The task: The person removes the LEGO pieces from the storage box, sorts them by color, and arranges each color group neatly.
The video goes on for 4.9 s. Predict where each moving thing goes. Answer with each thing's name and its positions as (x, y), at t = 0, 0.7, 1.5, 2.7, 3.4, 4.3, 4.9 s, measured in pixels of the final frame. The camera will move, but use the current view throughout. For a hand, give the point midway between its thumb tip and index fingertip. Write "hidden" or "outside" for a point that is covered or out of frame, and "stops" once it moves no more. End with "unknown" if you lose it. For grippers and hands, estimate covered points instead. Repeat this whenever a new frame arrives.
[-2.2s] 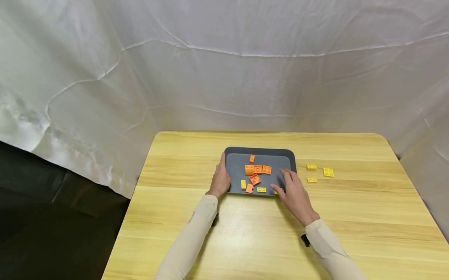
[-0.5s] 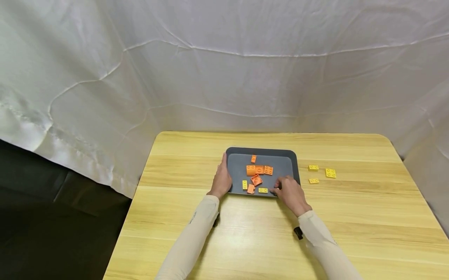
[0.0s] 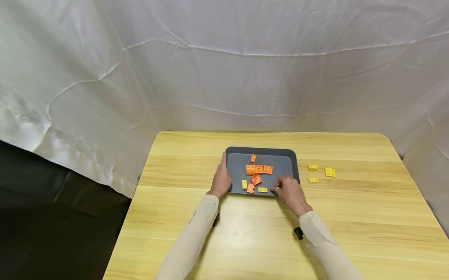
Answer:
yellow LEGO brick: (279, 189) (279, 185) (285, 180) (328, 177) (333, 183) stops
right hand: (275, 190) (274, 185) (281, 179) (322, 176) (328, 182) (327, 183) (323, 170)

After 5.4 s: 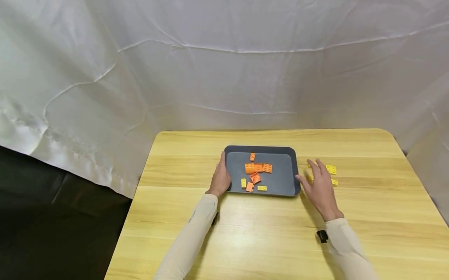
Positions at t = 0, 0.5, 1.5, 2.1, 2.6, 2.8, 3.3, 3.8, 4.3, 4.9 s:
yellow LEGO brick: (243, 183) (243, 183) (243, 183) (243, 183) (244, 183) (244, 183) (245, 181) (247, 178) (255, 175) (262, 174)
right hand: (304, 169) (272, 172) (244, 180) (240, 181) (240, 183) (240, 183) (242, 181) (245, 177) (253, 175) (260, 175)

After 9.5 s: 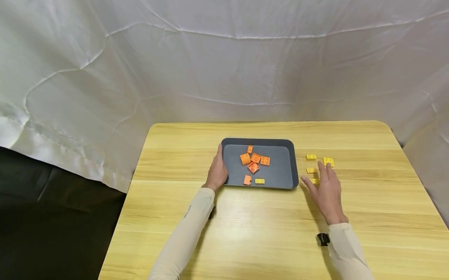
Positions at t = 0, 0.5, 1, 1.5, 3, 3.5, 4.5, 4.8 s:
yellow LEGO brick: (260, 181) (260, 181) (260, 181) (260, 181) hidden (262, 179) (267, 174) (271, 173)
right hand: (312, 170) (296, 170) (273, 173) (265, 174) (256, 178) (256, 179) (263, 173) (268, 171)

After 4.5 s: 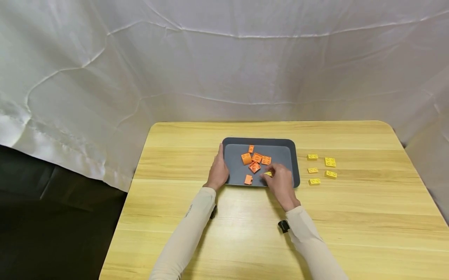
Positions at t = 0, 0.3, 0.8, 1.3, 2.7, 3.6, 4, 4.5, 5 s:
yellow LEGO brick: (268, 174) (272, 173) (290, 172) (316, 174) (334, 185) stops
right hand: (265, 172) (269, 171) (287, 170) (312, 172) (331, 183) (331, 183) (334, 178) (332, 168) (323, 165)

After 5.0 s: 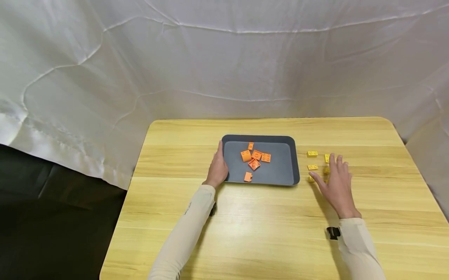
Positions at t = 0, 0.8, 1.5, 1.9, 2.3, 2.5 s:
right hand: (323, 162) (303, 159) (289, 151) (293, 153) (296, 154) (296, 155)

